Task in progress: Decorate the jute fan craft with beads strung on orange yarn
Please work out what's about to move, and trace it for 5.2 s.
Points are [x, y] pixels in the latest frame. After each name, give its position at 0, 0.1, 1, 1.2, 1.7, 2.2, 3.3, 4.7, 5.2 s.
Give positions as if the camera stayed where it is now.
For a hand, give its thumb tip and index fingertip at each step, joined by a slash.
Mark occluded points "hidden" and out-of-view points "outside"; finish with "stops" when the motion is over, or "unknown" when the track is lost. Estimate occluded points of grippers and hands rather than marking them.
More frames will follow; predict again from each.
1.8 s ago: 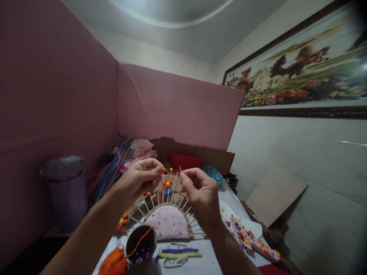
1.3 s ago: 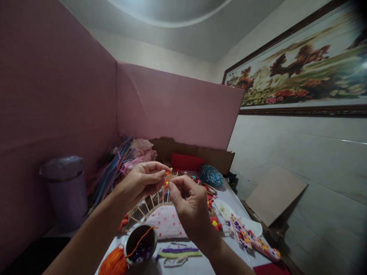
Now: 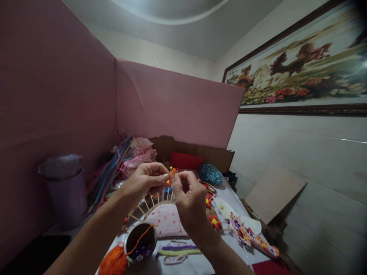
orange yarn strand: [173, 172] [172, 173] [172, 175] [170, 170] [173, 173] [167, 168] [171, 171] stops
left hand: [174, 176]/[169, 180] [173, 176]/[169, 180] [173, 179]/[167, 181] [171, 171]/[163, 177] [176, 175]/[169, 181] [168, 167]/[163, 172] [171, 171]/[167, 175] [173, 171]/[170, 175] [174, 173]/[170, 176]

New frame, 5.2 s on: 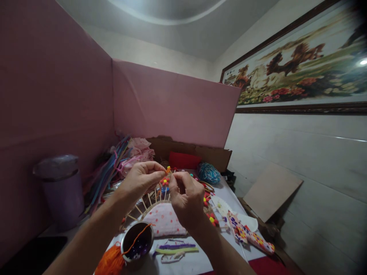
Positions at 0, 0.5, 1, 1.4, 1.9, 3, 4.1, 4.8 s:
thin wooden toothpick: [171, 174] [182, 164] [171, 174] [169, 174] [182, 164] [170, 175] [172, 172] [170, 175]
right hand: [174, 179]/[171, 182] [185, 171]/[182, 172] [174, 179]/[172, 183] [173, 181]/[170, 183] [185, 170]/[183, 173] [174, 181]/[170, 185] [177, 179]/[174, 183] [174, 181]/[171, 185]

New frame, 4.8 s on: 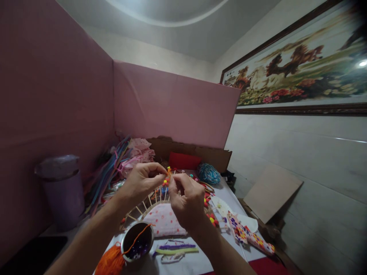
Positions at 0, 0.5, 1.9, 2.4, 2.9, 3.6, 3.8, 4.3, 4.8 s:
orange yarn strand: [169, 173] [169, 174] [166, 167] [164, 166] [165, 169] [169, 170] [170, 170] [169, 173] [167, 174]
thin wooden toothpick: [170, 175] [172, 174] [173, 170] [177, 168] [168, 173] stops
left hand: [167, 176]/[168, 179] [167, 178]/[168, 182] [165, 168]/[160, 173] [156, 163]/[150, 167] [165, 168]/[160, 173] [169, 172]/[167, 176] [170, 174]/[169, 175] [169, 177]/[170, 179] [166, 175]/[166, 177]
right hand: [174, 180]/[171, 184] [174, 178]/[172, 182] [177, 175]/[175, 178] [180, 170]/[179, 175] [172, 178]/[171, 185] [172, 179]/[170, 186] [172, 179]/[170, 187] [174, 178]/[172, 183] [174, 177]/[174, 184]

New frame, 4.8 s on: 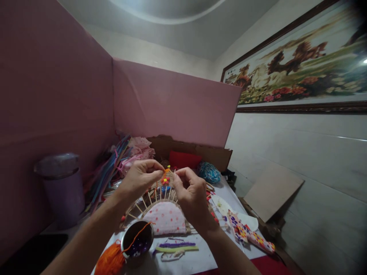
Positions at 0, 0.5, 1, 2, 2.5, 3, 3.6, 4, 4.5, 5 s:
thin wooden toothpick: [170, 172] [170, 172] [171, 173] [171, 172] [172, 173] [171, 171] [173, 172] [180, 165] [172, 173] [175, 172]
left hand: [166, 173]/[166, 175] [168, 173]/[170, 174] [167, 173]/[170, 172] [168, 174]/[170, 175] [167, 177]/[171, 179] [165, 167]/[162, 170] [169, 172]/[168, 174] [165, 168]/[165, 169] [166, 168]/[166, 171] [168, 166]/[158, 176]
right hand: [174, 176]/[173, 182] [173, 178]/[172, 183] [175, 178]/[173, 184] [175, 175]/[173, 179] [174, 175]/[171, 180] [175, 176]/[173, 182] [175, 174]/[173, 179] [183, 167]/[180, 171] [170, 173]/[176, 177] [175, 171]/[178, 175]

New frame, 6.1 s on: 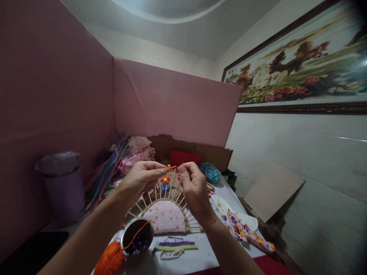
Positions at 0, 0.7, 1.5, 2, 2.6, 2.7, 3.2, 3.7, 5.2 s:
thin wooden toothpick: [178, 169] [170, 172] [184, 163] [170, 172] [171, 172] [171, 172] [175, 170] [190, 160] [185, 163]
right hand: [180, 166]/[179, 173] [171, 172]/[170, 183] [183, 165]/[181, 171] [171, 176]/[170, 185] [171, 177]/[170, 184] [173, 175]/[171, 183] [177, 173]/[173, 180] [190, 163]/[187, 169] [184, 166]/[182, 173]

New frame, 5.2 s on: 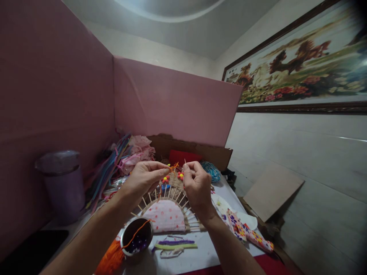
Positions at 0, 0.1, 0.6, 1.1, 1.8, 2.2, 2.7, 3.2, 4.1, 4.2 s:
thin wooden toothpick: [185, 162] [183, 163] [173, 171] [179, 167] [171, 172] [172, 172] [188, 161] [170, 172] stops
right hand: [184, 165]/[182, 172] [182, 167]/[181, 174] [173, 175]/[171, 183] [180, 169]/[178, 177] [172, 176]/[170, 184] [173, 175]/[172, 183] [187, 164]/[186, 173] [172, 177]/[168, 183] stops

